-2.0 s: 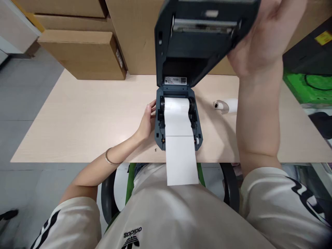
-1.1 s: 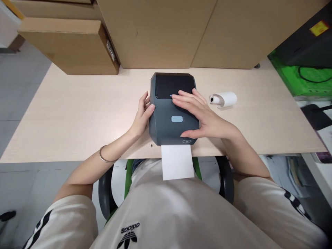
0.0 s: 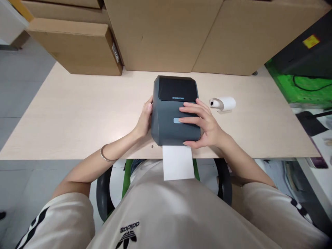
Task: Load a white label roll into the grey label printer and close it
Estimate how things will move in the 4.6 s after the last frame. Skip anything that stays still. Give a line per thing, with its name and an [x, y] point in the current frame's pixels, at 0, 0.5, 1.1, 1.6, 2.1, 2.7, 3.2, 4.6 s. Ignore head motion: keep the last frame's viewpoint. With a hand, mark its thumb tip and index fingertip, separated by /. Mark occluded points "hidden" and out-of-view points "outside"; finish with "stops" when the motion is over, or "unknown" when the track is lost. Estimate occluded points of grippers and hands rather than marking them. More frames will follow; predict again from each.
wide white label roll: [173, 104] [173, 104] [173, 104] [173, 104] [173, 104] [173, 104] [174, 99] [201, 98]
left hand: [150, 100]/[167, 97] [149, 99]/[166, 95] [149, 99]/[165, 96] [161, 110]/[157, 95] [156, 111]/[156, 93] [155, 111]/[157, 92] stops
right hand: [181, 144]/[176, 121] [181, 145]/[176, 120] [189, 143]/[188, 145] [243, 9]/outside [176, 60]/[172, 47] [166, 114]/[165, 102] [167, 110]/[167, 99] [211, 110]/[210, 99]

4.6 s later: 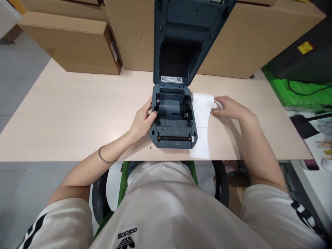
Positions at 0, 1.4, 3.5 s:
narrow white paper roll: [220, 104] [174, 117] hidden
left hand: [157, 111]/[158, 94] [158, 111]/[160, 94] [142, 96]/[162, 97]
right hand: [210, 112]/[209, 101] [168, 131]/[174, 124] [181, 132]/[175, 123]

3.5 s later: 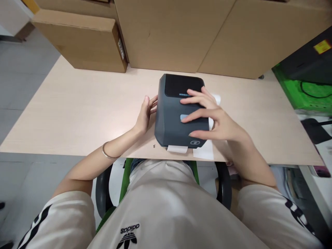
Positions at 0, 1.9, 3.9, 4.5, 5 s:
narrow white paper roll: hidden [177, 113] hidden [223, 102] [222, 102]
left hand: [148, 94]/[167, 95] [165, 112]/[163, 94] [159, 111]/[165, 94] stops
right hand: [186, 131]/[180, 122] [175, 85]/[172, 85] unknown

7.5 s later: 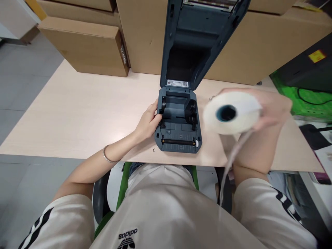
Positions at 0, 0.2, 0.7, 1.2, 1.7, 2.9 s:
wide white label roll: [233, 113] [188, 97] [179, 105] stops
left hand: [161, 115]/[166, 98] [160, 114]/[167, 97] [161, 115]/[166, 97] [161, 115]/[166, 97] [161, 114]/[164, 98] [153, 100]/[165, 97]
right hand: [237, 129]/[211, 104] [186, 114]/[184, 91] [173, 118]/[173, 99] [179, 169]/[167, 139] [174, 185]/[161, 147] [225, 55]/[200, 53]

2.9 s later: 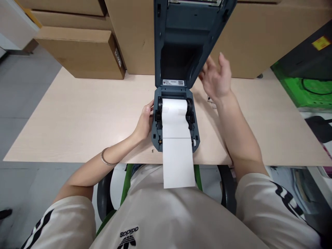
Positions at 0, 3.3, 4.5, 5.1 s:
left hand: [148, 102]/[161, 98] [159, 106]/[158, 100] [161, 117]/[157, 99] [159, 118]/[156, 99]
right hand: [218, 51]/[194, 50] [201, 71]/[183, 71] unknown

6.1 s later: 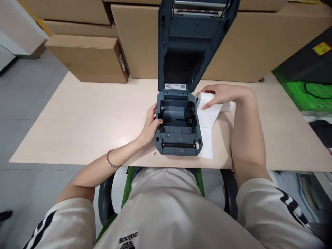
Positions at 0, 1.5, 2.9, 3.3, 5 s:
narrow white paper roll: [227, 106] [175, 114] [175, 117] [175, 121] [177, 121]
left hand: [161, 121]/[159, 103] [162, 120]/[160, 102] [161, 121]/[160, 102] [163, 121]/[161, 101] [153, 106]/[165, 99]
right hand: [200, 108]/[199, 98] [174, 117]/[167, 102] [192, 139]/[174, 140] [188, 153]/[171, 150] [234, 16]/[183, 47]

